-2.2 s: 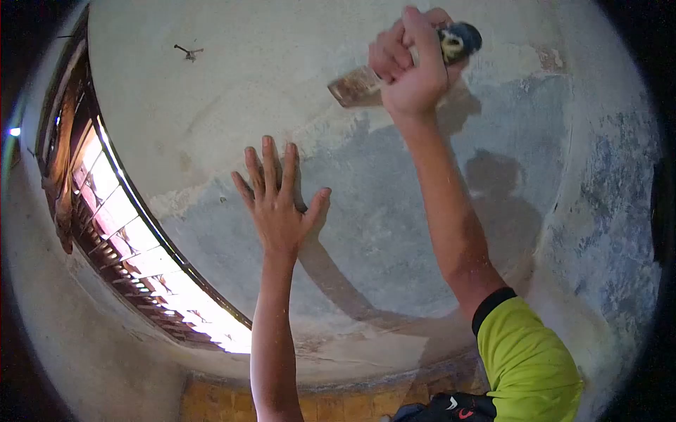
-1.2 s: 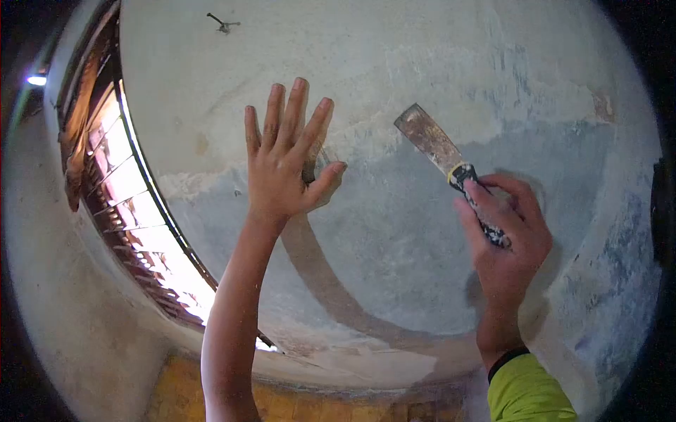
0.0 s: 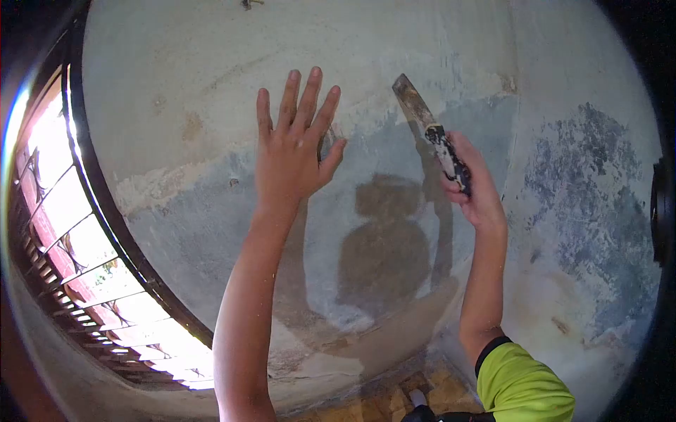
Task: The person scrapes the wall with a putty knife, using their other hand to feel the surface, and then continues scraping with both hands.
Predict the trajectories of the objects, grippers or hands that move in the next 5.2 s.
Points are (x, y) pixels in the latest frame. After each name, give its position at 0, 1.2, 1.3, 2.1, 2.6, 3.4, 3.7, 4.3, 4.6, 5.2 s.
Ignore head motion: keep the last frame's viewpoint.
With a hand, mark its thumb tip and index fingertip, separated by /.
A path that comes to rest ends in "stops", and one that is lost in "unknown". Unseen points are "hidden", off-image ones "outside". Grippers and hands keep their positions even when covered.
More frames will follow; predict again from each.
putty knife with black paint-speckled handle: (434, 134) hidden hidden (440, 92) (543, 138) (509, 150) (513, 147) (496, 148) (516, 135) (487, 286)
left hand: (341, 138)/(339, 90) (337, 138)/(336, 90) (338, 138)/(336, 90) (352, 134)/(347, 89) (367, 135)/(350, 94) (380, 157)/(363, 118) (381, 157)/(364, 118) (390, 155)/(378, 119) (393, 159)/(392, 120) (429, 336)/(412, 325)
right hand: (460, 139)/(441, 140) (446, 70)/(455, 71) (456, 69)/(464, 69) (451, 91)/(464, 83) (523, 135)/(524, 131) (502, 149)/(503, 120) (509, 164)/(508, 133) (486, 116)/(492, 97) (517, 152)/(515, 128) (495, 272)/(494, 272)

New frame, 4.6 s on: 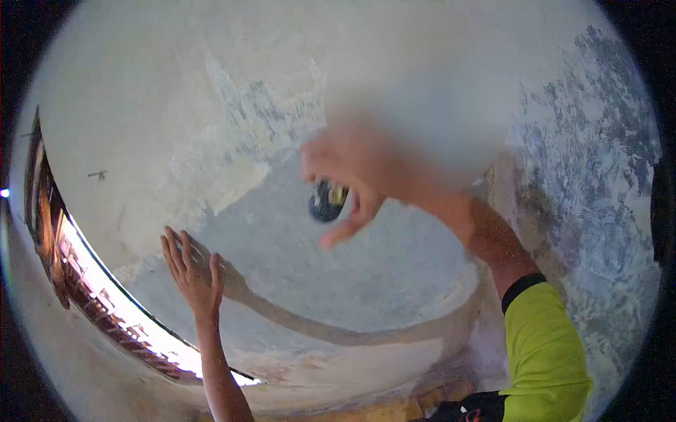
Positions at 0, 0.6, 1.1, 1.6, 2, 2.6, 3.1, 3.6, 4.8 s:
putty knife with black paint-speckled handle: (328, 196) (417, 357) (439, 378) (396, 358) (367, 252) (373, 198) (336, 143) (348, 147) (353, 138)
left hand: (211, 254)/(184, 231) (335, 391)/(316, 377) outside (411, 379)/(409, 371) (381, 274)/(391, 270) (340, 138)/(366, 161) (331, 127)/(355, 150) (341, 134)/(369, 163) (343, 122)/(372, 143)
right hand: (320, 235)/(327, 181) (431, 344)/(434, 340) (464, 380)/(456, 375) (406, 379)/(399, 358) (388, 275)/(370, 242) (322, 98)/(327, 120) (307, 87)/(321, 115) (316, 99)/(335, 120) (317, 82)/(337, 107)

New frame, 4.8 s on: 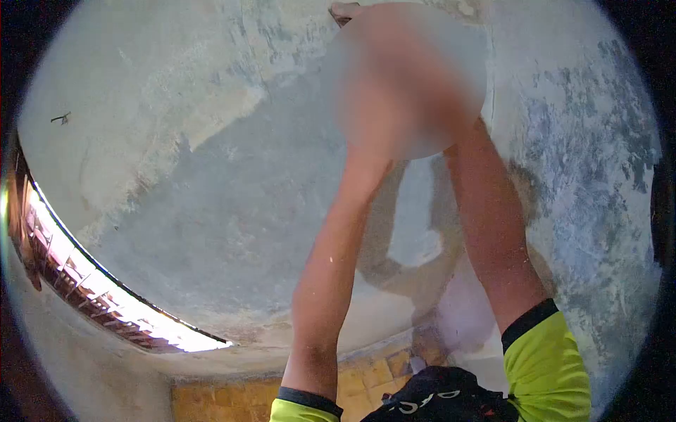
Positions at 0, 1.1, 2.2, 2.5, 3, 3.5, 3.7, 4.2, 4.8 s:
putty knife with black paint-speckled handle: (374, 66) (374, 58) (380, 90) (378, 89) (359, 70) (363, 88) (356, 63) (361, 69) (364, 65)
left hand: (372, 44)/(402, 73) (374, 41)/(400, 72) (372, 66)/(400, 98) (371, 66)/(395, 96) (357, 41)/(384, 74) (357, 64)/(384, 96) (357, 41)/(384, 74) (363, 48)/(389, 80) (370, 48)/(394, 81)
right hand: (339, 5)/(356, 35) (338, 7)/(357, 35) (334, 27)/(355, 54) (329, 24)/(355, 52) (320, 9)/(337, 35) (325, 24)/(345, 48) (322, 7)/(341, 35) (324, 9)/(346, 35) (335, 5)/(352, 35)

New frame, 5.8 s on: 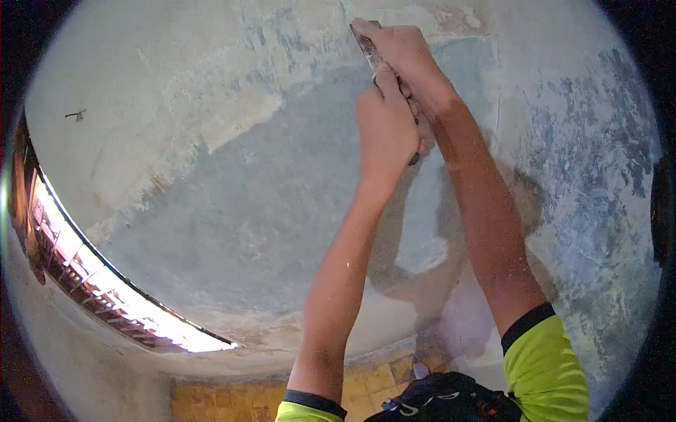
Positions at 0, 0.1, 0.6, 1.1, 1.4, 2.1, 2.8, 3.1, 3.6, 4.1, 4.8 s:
putty knife with black paint-speckled handle: (381, 76) (375, 47) (380, 44) (382, 55) (381, 60) (382, 49) (375, 52) (399, 303) (409, 338) (386, 76) (387, 253)
left hand: (386, 67)/(407, 95) (383, 33)/(408, 64) (391, 35)/(411, 58) (389, 45)/(409, 76) (389, 54)/(412, 82) (388, 38)/(413, 69) (381, 44)/(409, 71) (396, 309)/(402, 318) (414, 340)/(419, 346) (400, 69)/(418, 94) (389, 251)/(401, 254)
right hand: (356, 23)/(370, 47) (349, 5)/(362, 27) outside/(369, 26) (351, 6)/(366, 30) (352, 13)/(369, 33) (349, 5)/(368, 23) outside/(364, 24) (395, 266)/(399, 278) (411, 316)/(406, 325) (374, 35)/(372, 63) (372, 215)/(376, 220)

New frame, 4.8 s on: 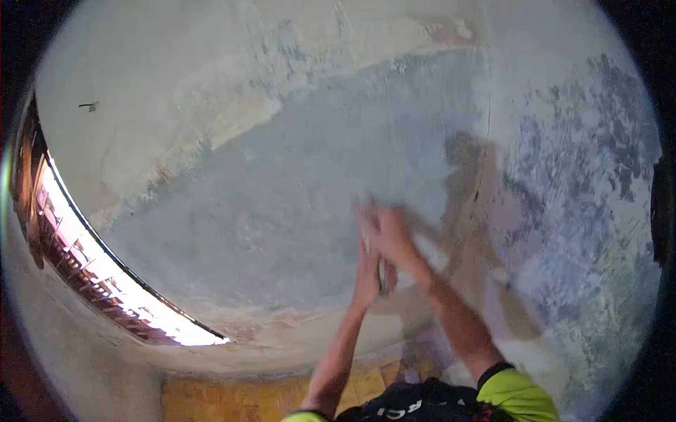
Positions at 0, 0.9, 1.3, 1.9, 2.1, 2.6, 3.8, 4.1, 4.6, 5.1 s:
putty knife with black paint-speckled handle: (375, 251) (427, 247) (406, 107) (356, 69) (351, 56) (350, 187) (409, 271) (420, 228) (391, 118) (317, 84)
left hand: (377, 250)/(389, 254) (367, 366)/(369, 357) (370, 345)/(369, 335) (351, 355)/(352, 345) (344, 360)/(347, 352) (330, 381)/(332, 373) (325, 331)/(334, 325) (310, 301)/(316, 294) (288, 288)/(296, 286) (281, 295)/(290, 294)
right hand: (361, 214)/(365, 219) (447, 269)/(452, 247) (419, 253)/(419, 186) (365, 176)/(359, 128) (344, 148)/(349, 107) (346, 254)/(339, 202) (421, 288)/(411, 276) (424, 244)/(434, 226) (400, 137)/(413, 123) (321, 107)/(332, 85)

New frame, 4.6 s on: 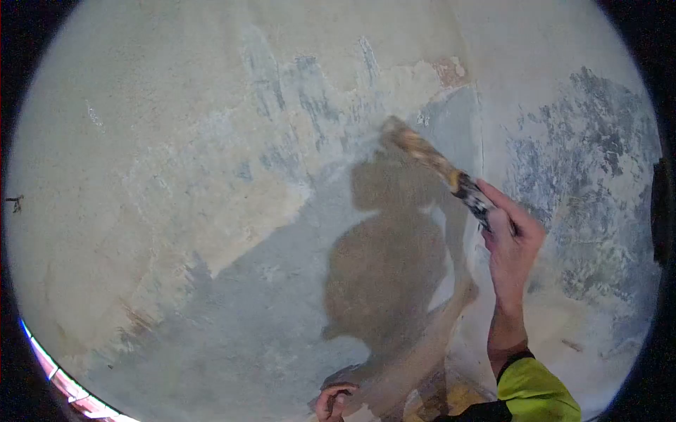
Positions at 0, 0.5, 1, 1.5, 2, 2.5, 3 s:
putty knife with black paint-speckled handle: (459, 185) (401, 156) (389, 136) (448, 290) outside outside outside
left hand: (344, 397)/(349, 391) (336, 405)/(343, 400) (334, 414)/(341, 408) outside outside outside outside
right hand: (482, 205)/(482, 186) (419, 190)/(433, 158) (404, 166)/(423, 141) (449, 317)/(466, 284) outside outside/(516, 421) outside

